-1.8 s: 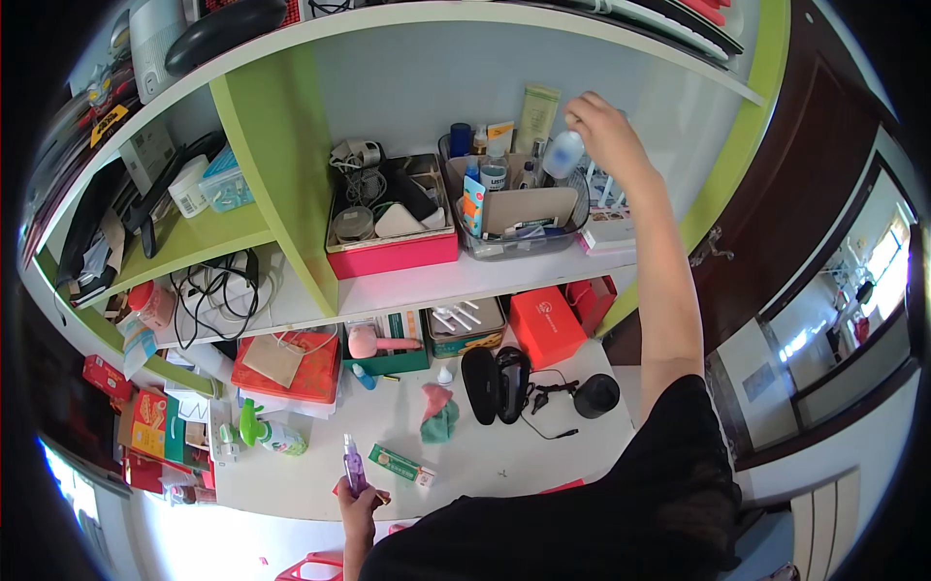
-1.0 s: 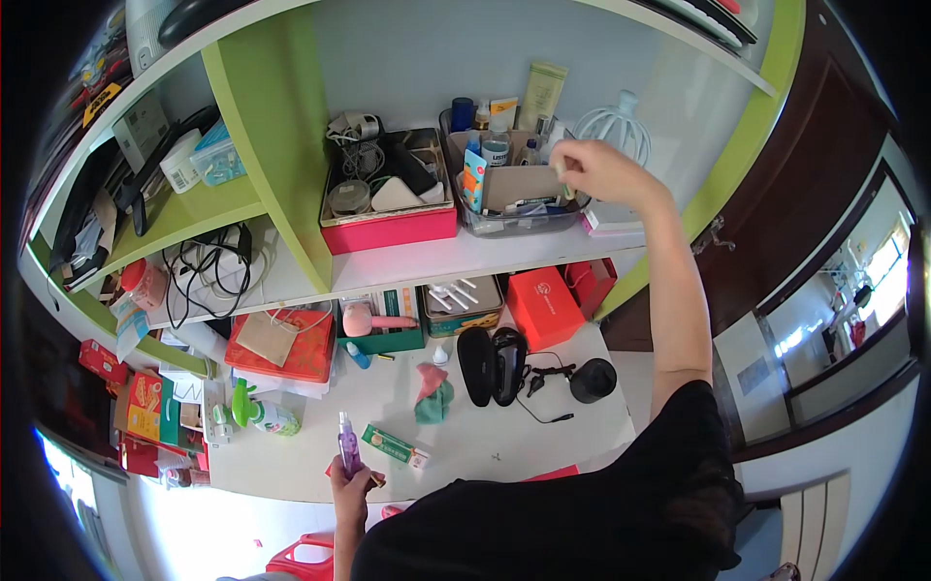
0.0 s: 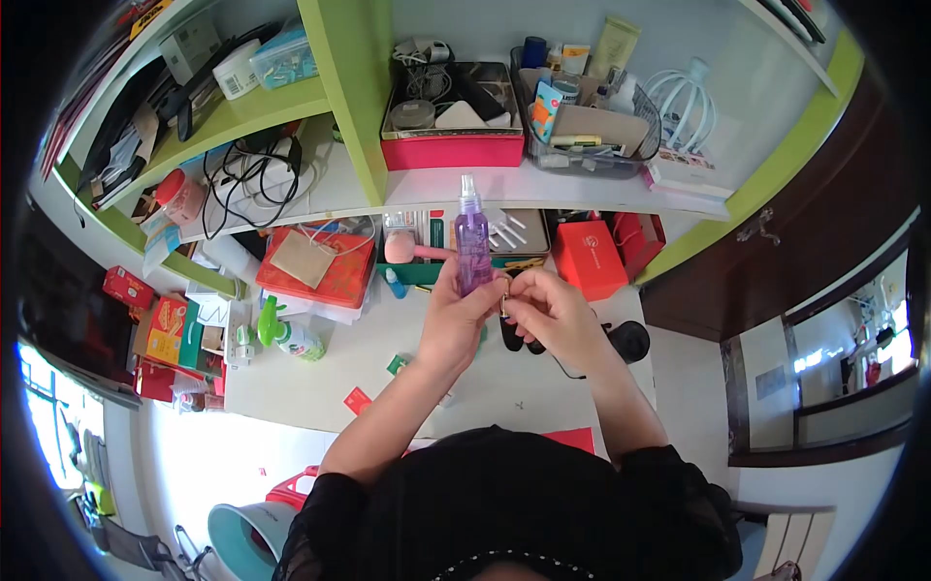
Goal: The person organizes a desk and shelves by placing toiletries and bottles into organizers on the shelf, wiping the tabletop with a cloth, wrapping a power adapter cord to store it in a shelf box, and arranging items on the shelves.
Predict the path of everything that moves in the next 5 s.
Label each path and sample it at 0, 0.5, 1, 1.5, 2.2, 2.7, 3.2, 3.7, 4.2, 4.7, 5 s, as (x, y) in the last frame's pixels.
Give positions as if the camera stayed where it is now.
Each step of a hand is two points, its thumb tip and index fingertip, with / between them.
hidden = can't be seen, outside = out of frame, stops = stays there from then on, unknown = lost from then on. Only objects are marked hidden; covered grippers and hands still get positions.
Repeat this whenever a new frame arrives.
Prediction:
purple spray bottle: (471, 241) (463, 262) (455, 280) (489, 285) (602, 73) (590, 89) hidden hidden hidden hidden (594, 92)
small gold tube: (505, 299) (535, 273) hidden hidden hidden hidden hidden hidden hidden hidden hidden
red card: (358, 401) (358, 401) (358, 401) (358, 401) (358, 401) (358, 401) (358, 401) (361, 393) (367, 389) (400, 383) (523, 343)
green and white carton: (400, 366) (400, 366) (400, 366) (400, 366) (400, 366) (400, 366) (400, 366) (414, 376) (446, 382) stops
left hand: (497, 284)/(487, 262) (461, 303)/(478, 279) (421, 285)/(471, 299) (498, 311)/(476, 285) (439, 367)/(438, 347) (403, 399)/(403, 384) (373, 413)/(370, 404) (371, 415)/(351, 410) (376, 407)/(352, 403) (392, 394)/(384, 383) (454, 366)/(451, 348)
right hand: (505, 315)/(512, 296) (538, 284)/(526, 262) (637, 151)/(630, 141) (509, 283)/(505, 233) (615, 56)/(614, 37) (595, 82)/(591, 61) (542, 312)/(544, 312) (430, 395)/(429, 369) (463, 401)/(462, 375) (477, 389)/(478, 369) (519, 330)/(520, 322)

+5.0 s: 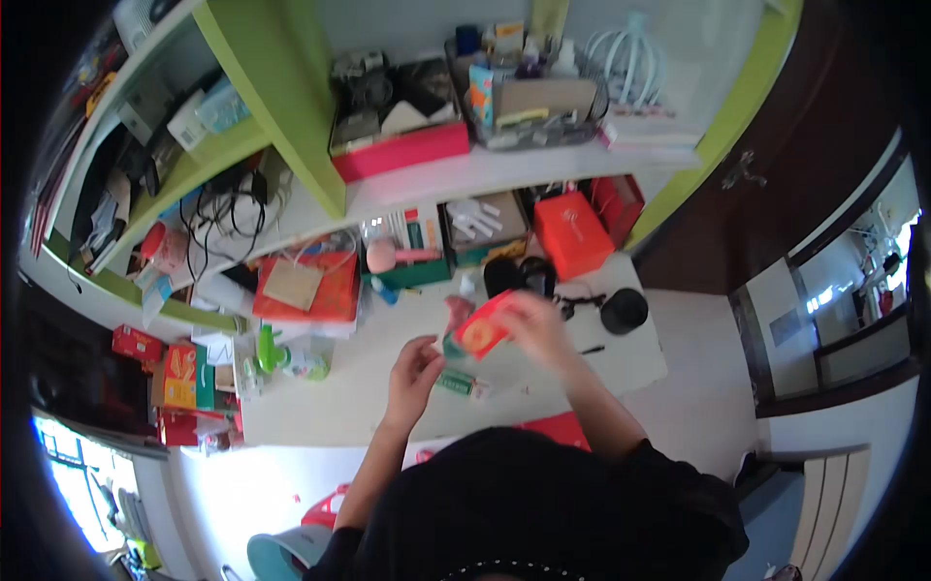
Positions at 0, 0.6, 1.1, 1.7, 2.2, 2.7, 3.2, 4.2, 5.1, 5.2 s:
red card: (486, 325) (581, 168) (547, 89) (537, 110) hidden hidden hidden (542, 118) stops
green and white carton: (460, 383) (460, 383) (460, 383) (460, 383) (449, 375) (390, 352) (397, 391) (365, 415) (403, 285) (405, 298)
left hand: (441, 361)/(436, 344) (409, 436)/(386, 408) (410, 436)/(386, 408) (410, 434)/(386, 406) (407, 434)/(387, 406) (383, 382)/(393, 367) (359, 427)/(382, 404) (340, 436)/(358, 429) (292, 299)/(287, 278) (291, 222)/(281, 193)
right hand: (499, 315)/(500, 307) (609, 178)/(613, 154) (574, 84)/(578, 79) (568, 97)/(563, 97) (458, 387)/(457, 356) (389, 396)/(386, 361) (363, 383)/(356, 370) (329, 413)/(321, 388) (404, 309)/(416, 274) (407, 321)/(419, 285)

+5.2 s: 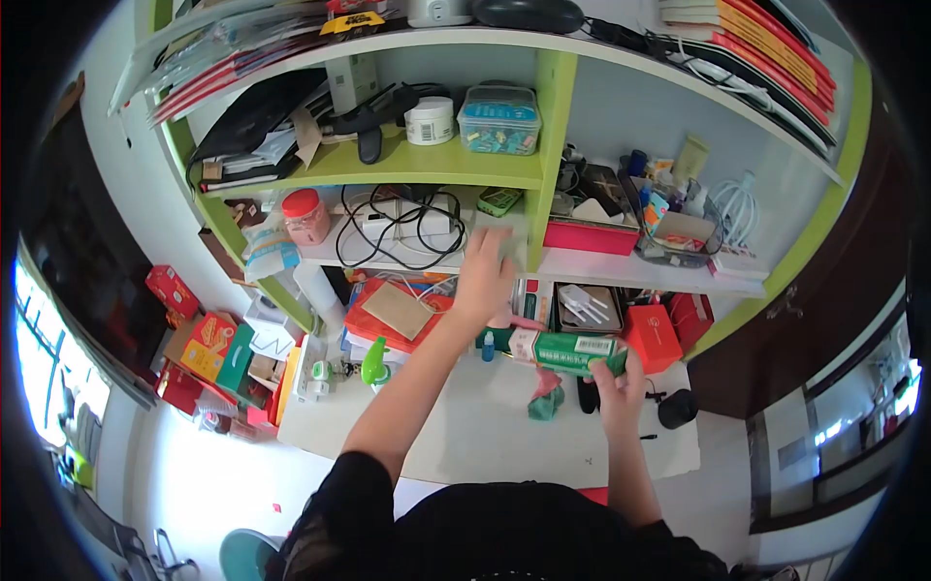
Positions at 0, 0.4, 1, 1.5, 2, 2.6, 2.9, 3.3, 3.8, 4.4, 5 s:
green and white carton: (566, 352) (597, 405) (578, 387) (553, 412) (547, 426) (553, 450) (543, 416) (556, 407) (559, 415) (568, 411) (713, 154)
small green tin: (499, 200) (506, 202) (497, 223) (505, 227) stops
left hand: (505, 258)/(506, 230) (508, 218)/(501, 207) (519, 247)/(500, 222) (300, 220)/(263, 209) (388, 239)/(369, 209) (483, 431)/(491, 416) (538, 409)/(550, 401) (559, 416)/(563, 410) (561, 431)/(565, 415) (570, 429)/(573, 412) (483, 470)/(459, 434)
right hand: (597, 364)/(608, 340) (620, 409)/(630, 391) (598, 395)/(609, 373) (571, 420)/(581, 399) (554, 433)/(565, 412) (572, 457)/(575, 454) (574, 403)/(585, 383) (601, 392)/(600, 377) (603, 394)/(596, 388) (604, 402)/(602, 383) (723, 147)/(728, 131)

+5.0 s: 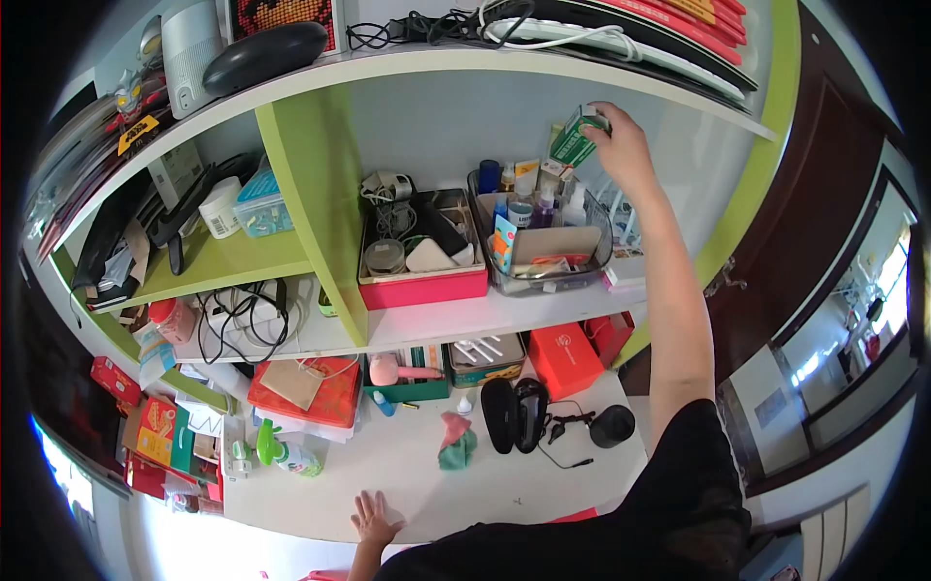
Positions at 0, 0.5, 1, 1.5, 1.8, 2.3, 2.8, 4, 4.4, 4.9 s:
green and white carton: (575, 142) (552, 145) (536, 171) (532, 170) (542, 158) (558, 149) (556, 148) (530, 170) stops
right hand: (590, 129)/(595, 106) (558, 127)/(554, 108) (551, 161)/(547, 146) (536, 169)/(538, 153) (549, 145)/(559, 136) (572, 131)/(580, 129) (567, 129)/(576, 129) (659, 193)/(648, 185) (533, 477)/(528, 475) (513, 496)/(513, 476)

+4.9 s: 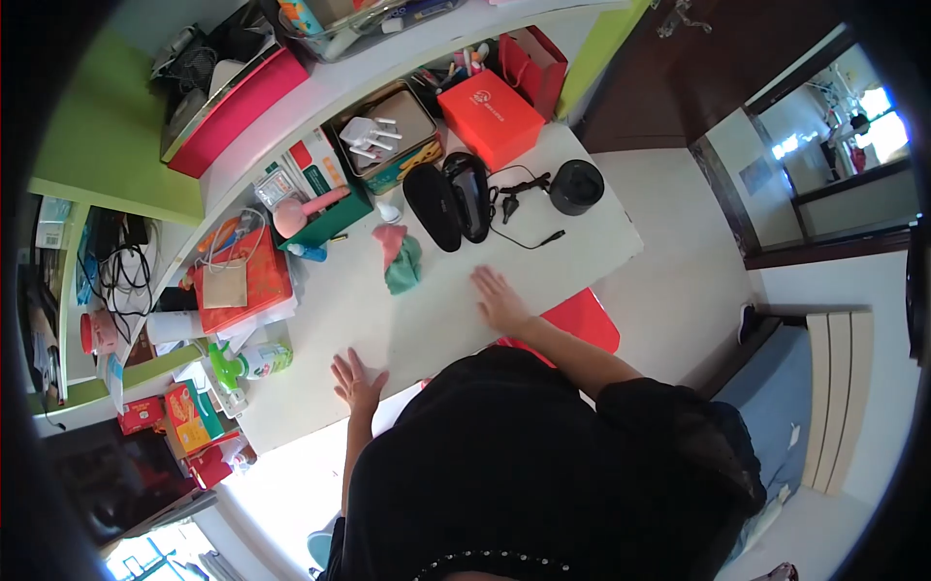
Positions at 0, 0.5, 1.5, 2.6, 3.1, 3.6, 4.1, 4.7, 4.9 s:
slim white spray bottle: (387, 211) (387, 211) (387, 211) (321, 278) (449, 51) outside outside outside outside
blue and orange tube: (298, 15) (298, 15) (298, 15) (298, 15) (298, 15) (298, 15) (298, 15) outside outside
right hand: (481, 300)/(472, 277) (447, 254)/(437, 240) (386, 245)/(381, 233) (336, 294)/(323, 286) (500, 24)/(486, 11) outside outside outside outside

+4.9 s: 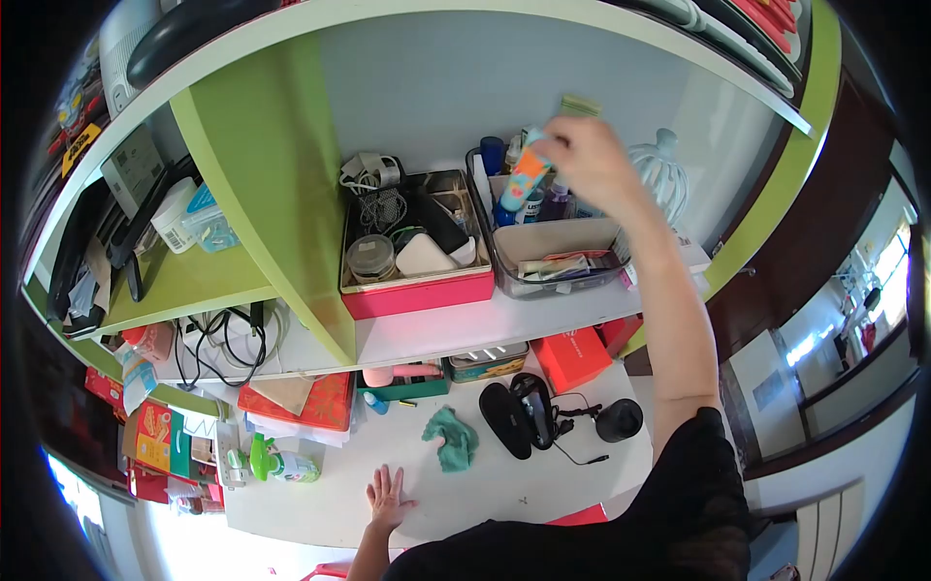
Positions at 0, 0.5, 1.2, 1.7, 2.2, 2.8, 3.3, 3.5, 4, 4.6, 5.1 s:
slim white spray bottle: (482, 177) (482, 177) (489, 196) stops
blue and orange tube: (525, 176) (498, 205) (508, 217) (509, 205) (518, 237) (526, 234) (526, 234) (526, 234) (526, 234) (525, 218) (501, 243)
right hand: (541, 146)/(547, 144) (501, 158)/(506, 154) (488, 176)/(496, 172) (510, 196)/(515, 190) (516, 226)/(525, 221) (574, 321)/(571, 310) (502, 499)/(492, 479) (499, 496)/(498, 492) (542, 410)/(538, 395) (512, 217)/(514, 199) (500, 285)/(514, 245)

